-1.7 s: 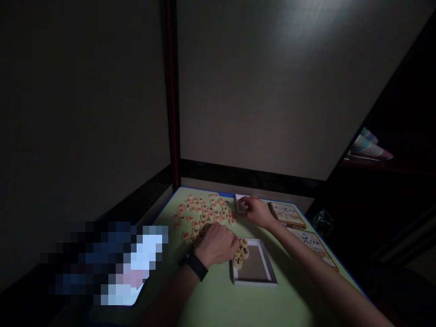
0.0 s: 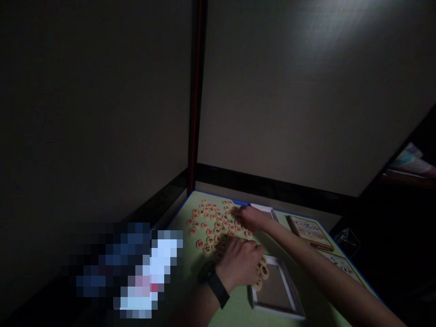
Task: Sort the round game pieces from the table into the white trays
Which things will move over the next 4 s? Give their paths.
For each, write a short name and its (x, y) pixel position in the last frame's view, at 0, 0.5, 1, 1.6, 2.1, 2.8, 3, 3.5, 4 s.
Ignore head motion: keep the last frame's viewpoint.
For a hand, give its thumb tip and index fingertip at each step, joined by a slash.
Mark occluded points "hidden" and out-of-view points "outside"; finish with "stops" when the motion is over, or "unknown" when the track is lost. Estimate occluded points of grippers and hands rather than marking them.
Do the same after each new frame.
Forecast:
round wooden game piece: (234, 213) (232, 214) (245, 237) (274, 285) (275, 290) (270, 288) (269, 291) (265, 290) (262, 286)
left hand: (256, 266)/(259, 260) (254, 264)/(258, 257) (239, 237)/(246, 230) (243, 243)/(248, 239) (246, 247)/(251, 246) stops
right hand: (242, 219)/(236, 220) (241, 222)/(238, 227) (243, 221)/(236, 218) (285, 290)/(277, 292) (285, 294)/(280, 296) (284, 297)/(279, 295) (281, 303)/(279, 301) (278, 301)/(279, 303) (271, 296)/(273, 295)

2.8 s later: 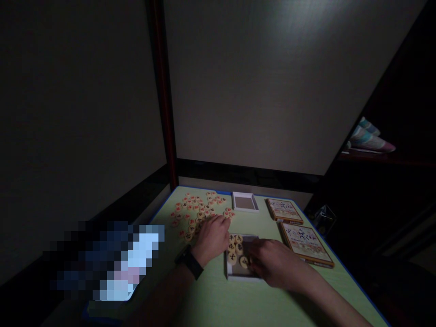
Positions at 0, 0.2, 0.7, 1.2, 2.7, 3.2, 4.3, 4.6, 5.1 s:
left hand: (223, 232)/(228, 231) (224, 232)/(228, 232) (225, 232)/(229, 232) (225, 233)/(229, 232) (225, 236)/(229, 241) stops
right hand: (254, 267)/(252, 265) (252, 271)/(251, 271) (250, 271)/(251, 272) (244, 268)/(247, 267) (245, 269)/(248, 269) (246, 263)/(248, 265) (244, 266)/(235, 263) (245, 267)/(238, 261) (243, 268)/(239, 262)

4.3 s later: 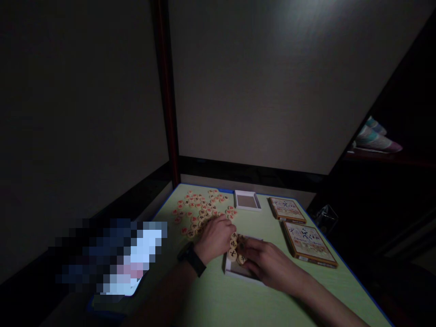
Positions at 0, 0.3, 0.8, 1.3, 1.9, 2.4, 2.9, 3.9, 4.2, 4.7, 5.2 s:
left hand: (229, 235)/(232, 239) (228, 235)/(231, 239) (227, 235)/(231, 239) (229, 235)/(231, 240) (222, 225)/(230, 226) (191, 215)/(197, 217) (188, 226)/(196, 224) (198, 215)/(200, 216) (193, 220)/(195, 222) (190, 227)/(195, 225) (192, 224)/(196, 224)
right hand: (246, 264)/(238, 261) (247, 265)/(240, 259) (245, 266)/(242, 260) (256, 240)/(256, 238) (263, 241)/(255, 234) (264, 236)/(257, 230) (263, 232)/(255, 227) (261, 233)/(253, 229) stops

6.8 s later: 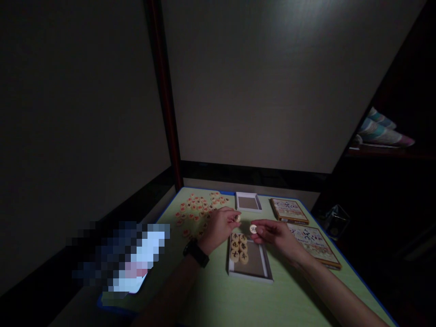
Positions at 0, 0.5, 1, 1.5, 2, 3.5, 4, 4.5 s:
round wooden game piece: (238, 219) (239, 221) (247, 232) (249, 235) (256, 246) (248, 269) hidden hidden
left hand: (238, 224)/(242, 215) (242, 229)/(244, 220) (250, 240)/(251, 233) (253, 246)/(255, 235) (228, 278)/(245, 234) (233, 289)/(245, 247) stops
right hand: (256, 228)/(250, 226) (251, 236)/(247, 229) (251, 230)/(252, 230) (249, 237)/(255, 235) (253, 249)/(255, 240) (264, 264)/(259, 271) unknown

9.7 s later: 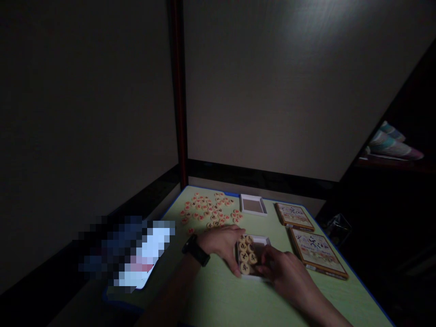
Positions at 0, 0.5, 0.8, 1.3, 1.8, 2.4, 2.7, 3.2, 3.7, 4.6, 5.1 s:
round wooden game piece: hidden hidden hidden hidden hidden hidden hidden hidden hidden (251, 237) (262, 246)
left hand: (238, 281)/(246, 244) (227, 234)/(227, 204) (210, 215)/(212, 216) (206, 225)/(212, 221) (210, 226)/(213, 223) (211, 226)/(215, 222) (216, 224)/(219, 224) (215, 221)/(216, 222) (211, 227)/(211, 222) (250, 239)/(255, 233) (261, 250)/(265, 246)
right hand: (264, 267)/(261, 265) (264, 262)/(257, 260) (268, 258)/(263, 257) (272, 237)/(269, 235) (271, 241)/(266, 239) (271, 241)/(266, 240) (271, 242)/(266, 240) (272, 242)/(265, 240) (271, 243)/(265, 241) (265, 238)/(261, 233) (267, 249)/(260, 240)

